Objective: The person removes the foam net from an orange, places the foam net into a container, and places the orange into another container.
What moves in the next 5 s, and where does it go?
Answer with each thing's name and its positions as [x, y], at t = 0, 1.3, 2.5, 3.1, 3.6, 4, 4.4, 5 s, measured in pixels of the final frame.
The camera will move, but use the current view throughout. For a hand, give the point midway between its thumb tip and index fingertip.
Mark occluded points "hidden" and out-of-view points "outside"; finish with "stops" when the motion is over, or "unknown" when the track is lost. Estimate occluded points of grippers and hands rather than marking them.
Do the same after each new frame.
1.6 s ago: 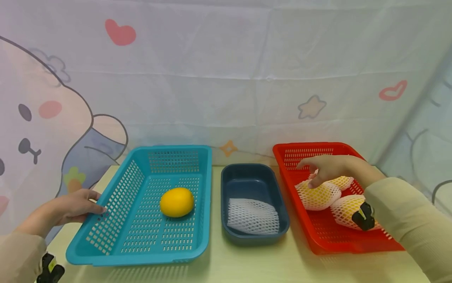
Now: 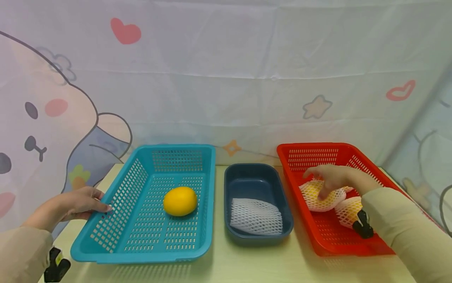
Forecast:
yellow-orange fruit: [321, 196] [316, 194] [315, 192] [316, 186] [317, 183] [319, 181] [321, 179] [319, 175]
white foam net: [322, 197] [316, 195] [315, 193] [316, 187] [317, 184] [319, 182] [321, 181] [319, 176]
right hand: [302, 187] [302, 193] [303, 190] [303, 185] [306, 182] [307, 179] [310, 177] [307, 175]

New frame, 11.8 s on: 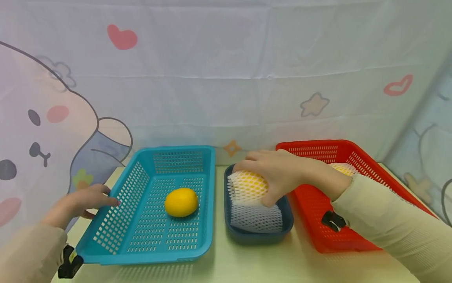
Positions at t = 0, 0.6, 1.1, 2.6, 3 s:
left hand: [122, 192] [137, 179] [153, 172] [196, 177] unknown

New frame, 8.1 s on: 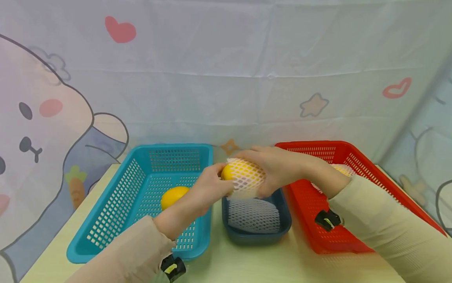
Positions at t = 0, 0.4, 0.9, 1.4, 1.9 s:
yellow-orange fruit: [240, 175] [237, 176] [234, 177] [229, 177] hidden

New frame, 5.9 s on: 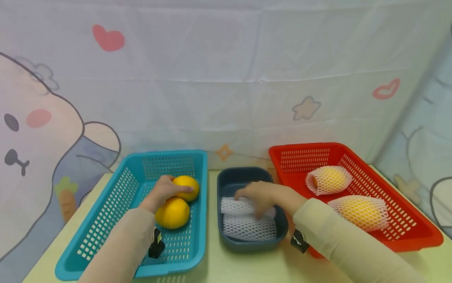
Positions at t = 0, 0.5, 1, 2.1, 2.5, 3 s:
left hand: [187, 182] [184, 183] [186, 186] [180, 180] [178, 176] [164, 171]
right hand: [243, 205] [242, 208] [241, 206] [241, 200] [243, 197] [252, 193]

